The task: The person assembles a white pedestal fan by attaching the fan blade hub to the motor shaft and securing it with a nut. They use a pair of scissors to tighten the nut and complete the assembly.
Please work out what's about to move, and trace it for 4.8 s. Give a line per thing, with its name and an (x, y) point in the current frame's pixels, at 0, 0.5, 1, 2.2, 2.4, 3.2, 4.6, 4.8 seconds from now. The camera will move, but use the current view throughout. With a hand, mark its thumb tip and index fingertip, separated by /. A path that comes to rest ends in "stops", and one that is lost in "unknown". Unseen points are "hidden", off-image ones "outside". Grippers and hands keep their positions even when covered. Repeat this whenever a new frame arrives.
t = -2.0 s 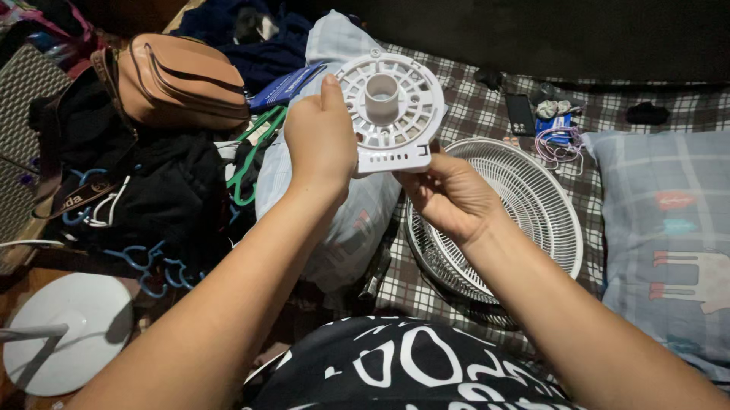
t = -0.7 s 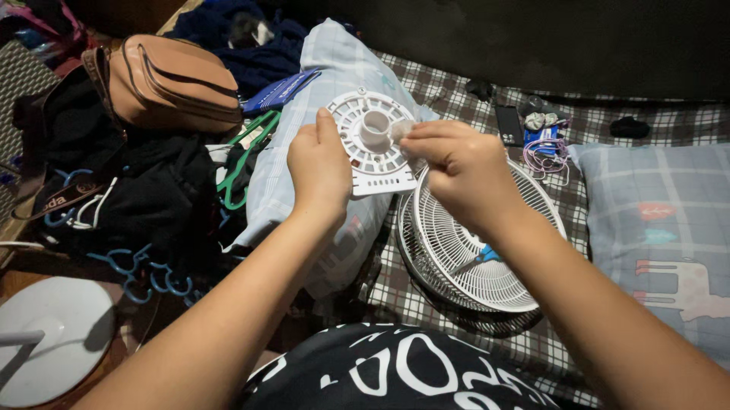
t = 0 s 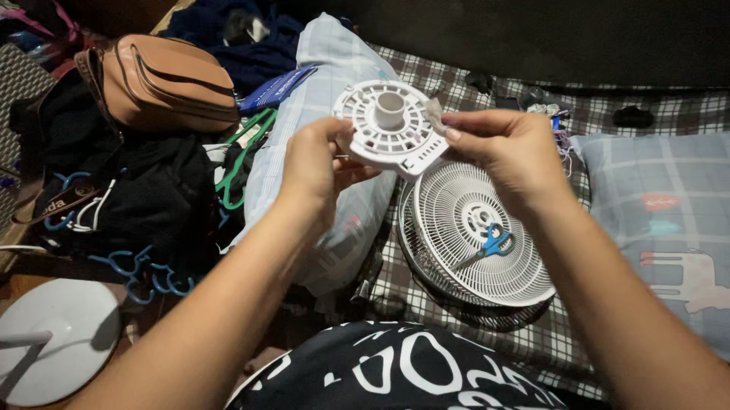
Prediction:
white round slotted motor cover: (388, 123) (391, 108) (380, 114) (394, 111) (398, 108) (387, 113) (412, 126) (410, 127)
small crumpled grey wipe: (435, 115) (407, 137) (398, 140) hidden hidden (449, 140) (411, 190) (423, 190)
left hand: (341, 119)/(368, 131) (350, 102)/(368, 112) (335, 109)/(351, 121) (366, 109)/(376, 129) (370, 107)/(378, 127) (363, 115)/(373, 133) (370, 113)/(380, 141) (366, 113)/(378, 141)
right hand: (450, 134)/(447, 118) (412, 161)/(397, 136) (441, 160)/(416, 141) (411, 160)/(407, 143) (431, 141)/(426, 134) (458, 129)/(449, 130) (411, 170)/(397, 162) (421, 185)/(409, 175)

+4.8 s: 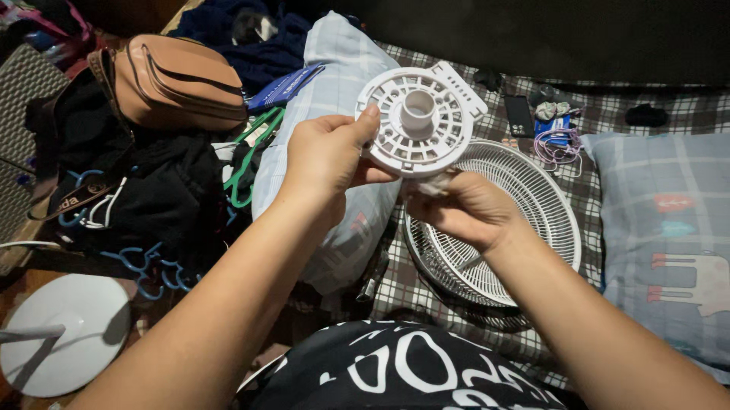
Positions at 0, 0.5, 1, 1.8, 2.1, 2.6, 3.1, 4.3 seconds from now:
white round slotted motor cover: (419, 120) (401, 136) (425, 149) (443, 187) (448, 187) (448, 188) (438, 148) (466, 126)
small crumpled grey wipe: (431, 184) (417, 95) (477, 56) (487, 127) (489, 147) (504, 162) (517, 176) (494, 167)
left hand: (374, 105)/(386, 134) (378, 114)/(390, 138) (388, 127)/(394, 151) (409, 149)/(408, 172) (415, 153)/(413, 176) (419, 150)/(416, 176) (396, 126)/(406, 146) (430, 118)/(439, 143)
right hand: (430, 179)/(417, 169) (431, 124)/(426, 109) (489, 76)/(492, 45) (448, 129)/(444, 142) (459, 126)/(450, 145) (460, 124)/(448, 147) (511, 159)/(491, 139) (526, 129)/(510, 131)

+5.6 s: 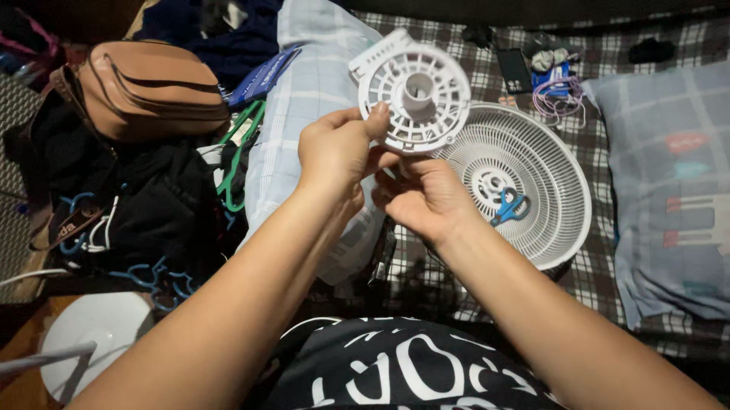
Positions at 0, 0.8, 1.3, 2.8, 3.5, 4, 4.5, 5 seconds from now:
white round slotted motor cover: (414, 95) (461, 106) (454, 115) (463, 171) (466, 171) (463, 187) (418, 168) (242, 188)
small crumpled grey wipe: hidden (519, 140) (489, 175) hidden (458, 113) (494, 143) (462, 207) hidden
left hand: (382, 104)/(384, 115) (428, 110)/(429, 124) (428, 124)/(429, 139) (437, 165)/(434, 170) (436, 165)/(434, 169) (433, 178)/(432, 183) (387, 172)/(394, 181) (197, 206)/(212, 208)
right hand: (397, 157)/(393, 153) (528, 146)/(513, 138) (514, 164)/(486, 159) (454, 126)/(442, 109) (443, 99)/(434, 110) (480, 128)/(467, 124) (471, 165)/(470, 168) (275, 151)/(262, 134)

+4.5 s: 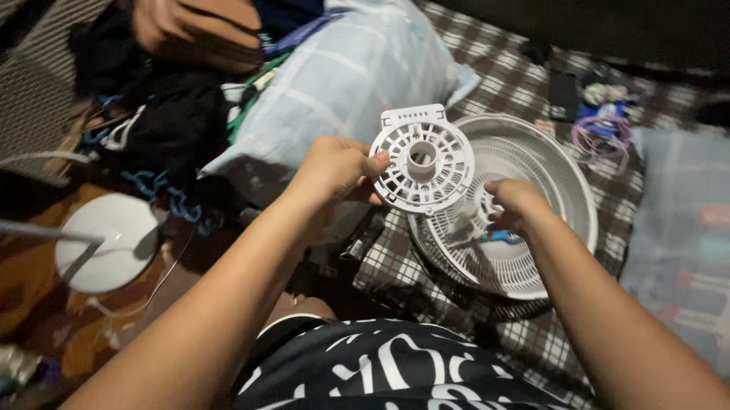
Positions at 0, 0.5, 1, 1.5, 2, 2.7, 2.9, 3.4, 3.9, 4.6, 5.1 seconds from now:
white round slotted motor cover: (421, 162) (204, 131) outside outside outside outside outside outside outside outside outside
left hand: (388, 156)/(393, 168) (185, 128)/(202, 136) outside outside outside outside outside outside outside outside outside
right hand: (487, 182)/(486, 186) (273, 95)/(270, 78) outside outside outside outside outside outside outside outside outside

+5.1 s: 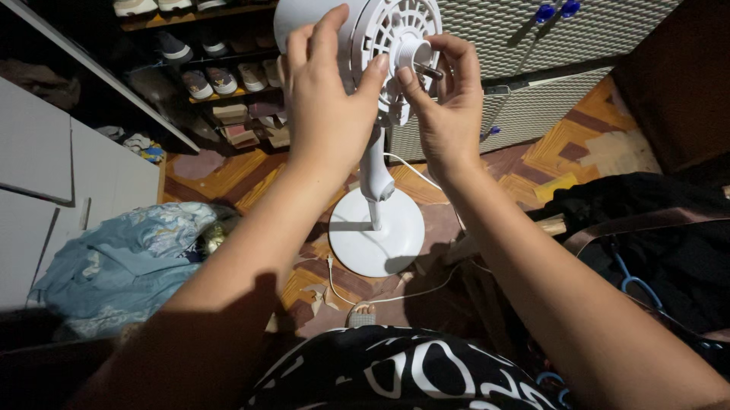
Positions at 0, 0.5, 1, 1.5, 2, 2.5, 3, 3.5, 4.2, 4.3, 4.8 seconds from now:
white round slotted motor cover: (399, 52) (403, 50) (404, 51) (408, 53) (409, 51) (415, 55) (450, 82) stops
left hand: (380, 67)/(342, 11) (388, 55)/outside (385, 53)/(363, 4) (384, 52)/(350, 3) (374, 62)/(310, 3) (380, 65)/(316, 6) (359, 115)/(357, 121) (660, 279)/(654, 270) outside outside outside
right hand: (400, 77)/(430, 43) (399, 74)/(429, 45) (396, 73)/(426, 46) (391, 80)/(444, 30) (391, 86)/(434, 34) (396, 95)/(437, 41) (456, 122)/(486, 87) (706, 304)/(717, 277) outside outside outside

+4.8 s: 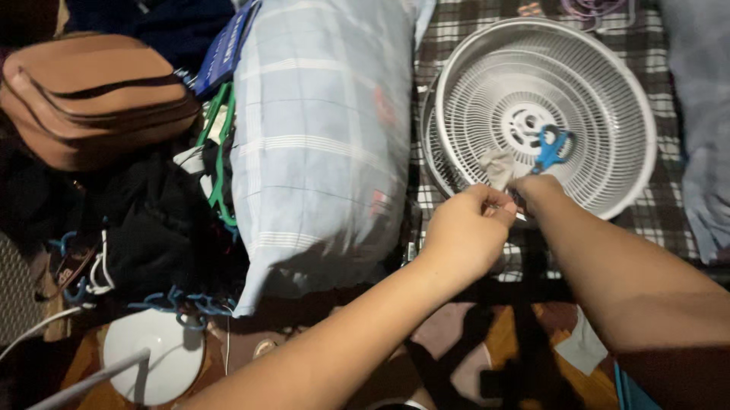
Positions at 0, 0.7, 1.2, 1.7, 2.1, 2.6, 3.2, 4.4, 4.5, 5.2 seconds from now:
blue-handled scissors: (547, 155) (446, 40) outside outside outside outside outside outside outside hidden
left hand: (512, 209)/(503, 206) (419, 109)/(389, 98) outside outside unknown
right hand: (510, 182)/(512, 188) (410, 127)/(416, 122) (31, 242)/(37, 250) outside outside outside outside outside outside unknown

